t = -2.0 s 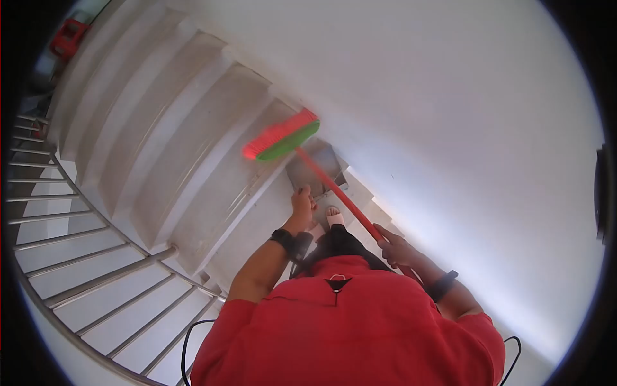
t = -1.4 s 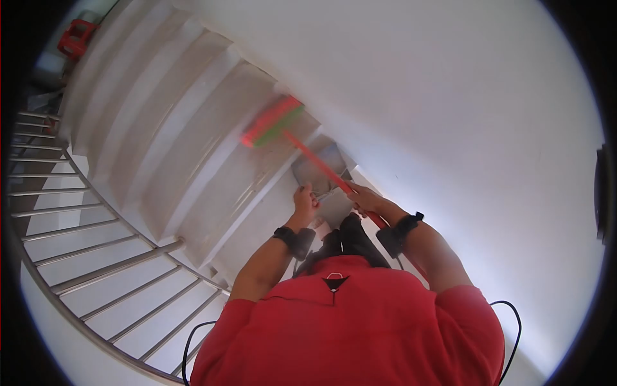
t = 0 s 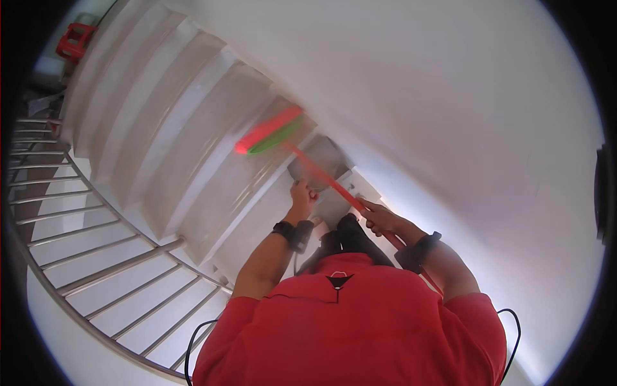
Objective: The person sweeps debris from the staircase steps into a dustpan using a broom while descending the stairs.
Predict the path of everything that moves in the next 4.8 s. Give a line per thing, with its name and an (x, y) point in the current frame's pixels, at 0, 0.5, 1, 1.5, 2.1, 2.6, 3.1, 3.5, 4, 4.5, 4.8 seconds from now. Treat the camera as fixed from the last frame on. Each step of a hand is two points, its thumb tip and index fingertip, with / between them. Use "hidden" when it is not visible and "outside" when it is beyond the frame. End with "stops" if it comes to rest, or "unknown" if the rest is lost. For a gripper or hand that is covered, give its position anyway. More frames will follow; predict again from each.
red broom with green head and red bristles: (322, 175) (299, 177) (309, 207) (302, 182) (309, 187) (284, 193) (290, 228) (284, 206) (281, 235) (308, 233) (314, 232)
gray metal long-handled dustpan: (319, 163) (303, 171) (285, 195) (286, 184) (285, 185) (273, 202) (253, 230) (251, 228) (251, 226) (268, 241) (281, 249)
left hand: (306, 176)/(304, 185) (294, 188)/(293, 197) (279, 201)/(279, 207) (281, 191)/(280, 198) (285, 189)/(284, 196) (273, 212)/(275, 216) (255, 235)/(255, 241) (250, 234)/(254, 239) (251, 230)/(252, 236) (252, 234)/(257, 240) (258, 243)/(265, 247)
right hand: (365, 214)/(360, 202) (354, 221)/(348, 205) (364, 248)/(360, 233) (339, 215)/(338, 201) (355, 234)/(354, 220) (335, 235)/(333, 219) (344, 267)/(341, 251) (327, 248)/(328, 232) (336, 282)/(333, 266) (357, 268)/(352, 253) (365, 265)/(361, 249)

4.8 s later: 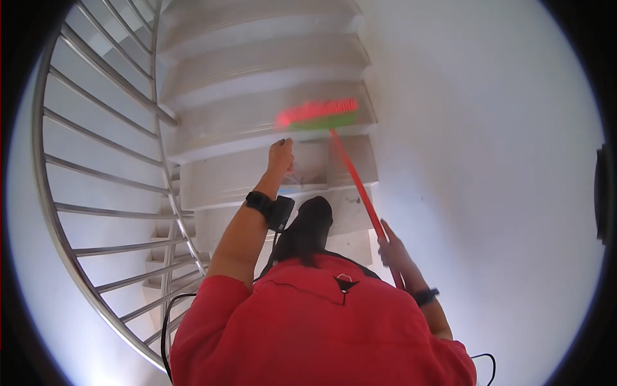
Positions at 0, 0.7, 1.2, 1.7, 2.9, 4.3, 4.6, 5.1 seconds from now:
red broom with green head and red bristles: (352, 172) (340, 161) (265, 187) (225, 197) (207, 203) (233, 217) (295, 216) (210, 203)
gray metal long-handled dustpan: (305, 165) (290, 177) (234, 191) (186, 212) (181, 256) (202, 247) (201, 245) (209, 243)
left hand: (290, 139)/(291, 150) (273, 160)/(275, 166) (229, 181)/(231, 186) (188, 218)/(193, 225) (186, 272)/(191, 278) (208, 254)/(211, 258) stops
right hand: (380, 240)/(383, 223) (366, 218)/(367, 201) (310, 243)/(310, 224) (272, 242)/(270, 222) (250, 216)/(250, 207) (282, 238)/(278, 226) (351, 255)/(343, 240) (252, 216)/(246, 206)

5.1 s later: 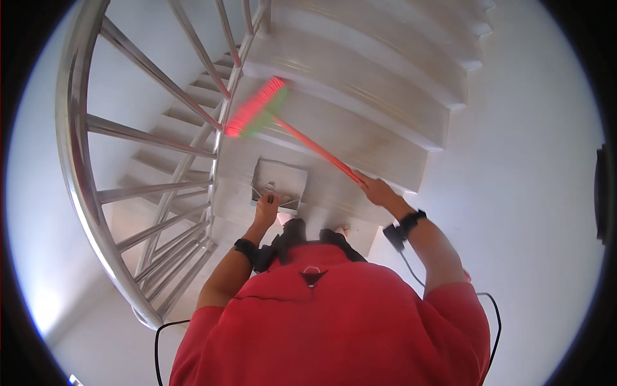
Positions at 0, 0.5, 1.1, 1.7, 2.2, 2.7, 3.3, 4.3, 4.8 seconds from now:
red broom with green head and red bristles: (310, 144) (359, 168) (405, 201) (400, 202) (380, 201) (389, 191) (388, 141) (397, 208) (414, 216)
gray metal long-handled dustpan: (279, 184) (295, 187) (308, 191) (311, 194) (311, 194) (308, 192) (303, 191) (347, 202) (385, 217)
left hand: (277, 195)/(275, 199) (280, 192)/(280, 200) (284, 183)/(283, 193) (281, 187)/(280, 198) (281, 187)/(279, 198) (281, 186)/(279, 197) (277, 188)/(277, 199) (326, 205)/(321, 214) (369, 215)/(363, 224)
right hand: (360, 183)/(355, 169) (394, 215)/(392, 203) (410, 253)/(410, 245) (406, 255)/(410, 244) (396, 243)/(396, 230) (412, 255)/(414, 240) (402, 181)/(402, 166) (409, 251)/(409, 238) (421, 263)/(425, 249)

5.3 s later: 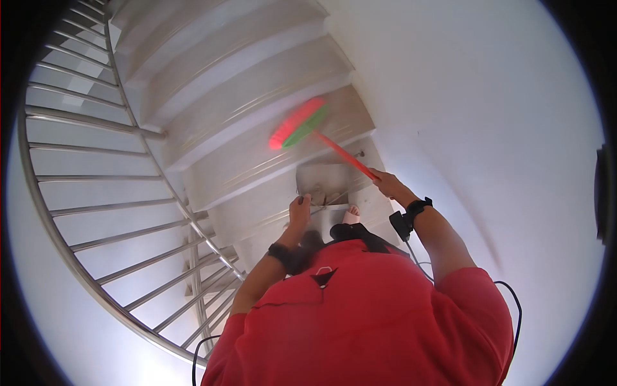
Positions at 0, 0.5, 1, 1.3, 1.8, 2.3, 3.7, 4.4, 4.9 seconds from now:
red broom with green head and red bristles: (343, 153) (369, 140) (374, 135) (361, 142) (365, 137) (380, 154) (320, 157) (379, 159) (385, 154)
gray metal long-handled dustpan: (322, 184) (335, 178) (338, 179) (340, 177) (341, 174) (343, 174) (334, 169) (342, 175) (368, 169)
left hand: (308, 195)/(309, 205) (323, 186)/(321, 195) (320, 180)/(319, 190) (318, 179)/(319, 190) (320, 179)/(318, 189) (319, 180)/(319, 190) (316, 182)/(318, 192) (330, 180)/(328, 190) (351, 172)/(348, 182)
right hand: (375, 180)/(370, 168) (395, 172)/(391, 157) (397, 168)/(393, 154) (389, 174)/(384, 158) (394, 170)/(389, 155) (411, 196)/(406, 182) (344, 178)/(334, 168) (409, 201)/(402, 185) (408, 197)/(404, 179)

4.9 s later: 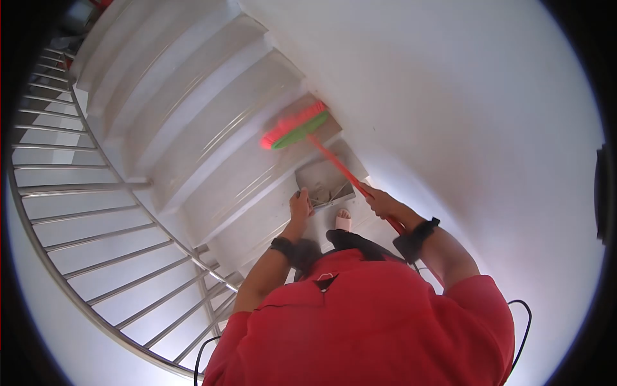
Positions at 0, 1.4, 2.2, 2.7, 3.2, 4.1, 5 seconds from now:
red broom with green head and red bristles: (335, 161) (320, 142) (332, 156) (347, 180) (354, 188) (342, 180) (338, 176)
gray metal long-handled dustpan: (323, 179) (318, 167) (330, 162) (341, 158) (342, 159) (335, 161) (314, 177)
left hand: (306, 187)/(306, 197) (311, 176)/(311, 187) (328, 172)/(325, 179) (332, 161)/(329, 167) (334, 163)/(331, 169) (321, 175)/(320, 183) (309, 185)/(307, 192)
right hand: (368, 199)/(361, 181) (351, 170)/(343, 155) (358, 193)/(353, 177) (384, 230)/(378, 212) (387, 236)/(382, 220) (386, 229)/(379, 212) (371, 213)/(366, 196)

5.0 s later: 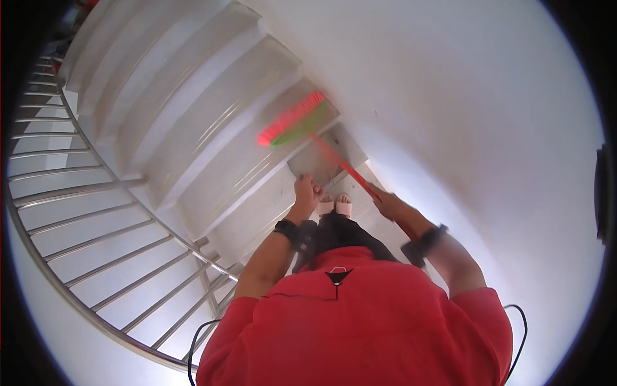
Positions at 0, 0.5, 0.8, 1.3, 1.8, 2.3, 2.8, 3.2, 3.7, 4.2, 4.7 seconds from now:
red broom with green head and red bristles: (339, 160) (349, 185) (333, 191) (302, 165) (307, 206) (298, 235) (294, 181) (300, 230) (331, 190) (353, 197) (355, 205)
gray metal long-handled dustpan: (315, 162) (309, 171) (301, 178) (277, 198) (270, 205) (264, 219) (259, 219) (264, 221) (283, 220) (303, 224) (312, 226)
left hand: (310, 171)/(309, 178) (307, 175)/(306, 183) (297, 184)/(296, 190) (276, 207)/(276, 212) (268, 211)/(269, 216) (262, 219)/(262, 223) (255, 222)/(256, 226) (255, 215)/(257, 220) (253, 211)/(259, 220) (266, 217)/(271, 224) (274, 223)/(281, 229)
right hand: (375, 198)/(369, 180) (389, 224)/(382, 209) (365, 230)/(361, 213) (328, 198)/(324, 179) (344, 249)/(340, 228) (333, 273)/(325, 251) (321, 219)/(316, 196) (343, 275)/(335, 254) (357, 232)/(355, 212) (372, 232)/(371, 216) (376, 238)/(374, 221)

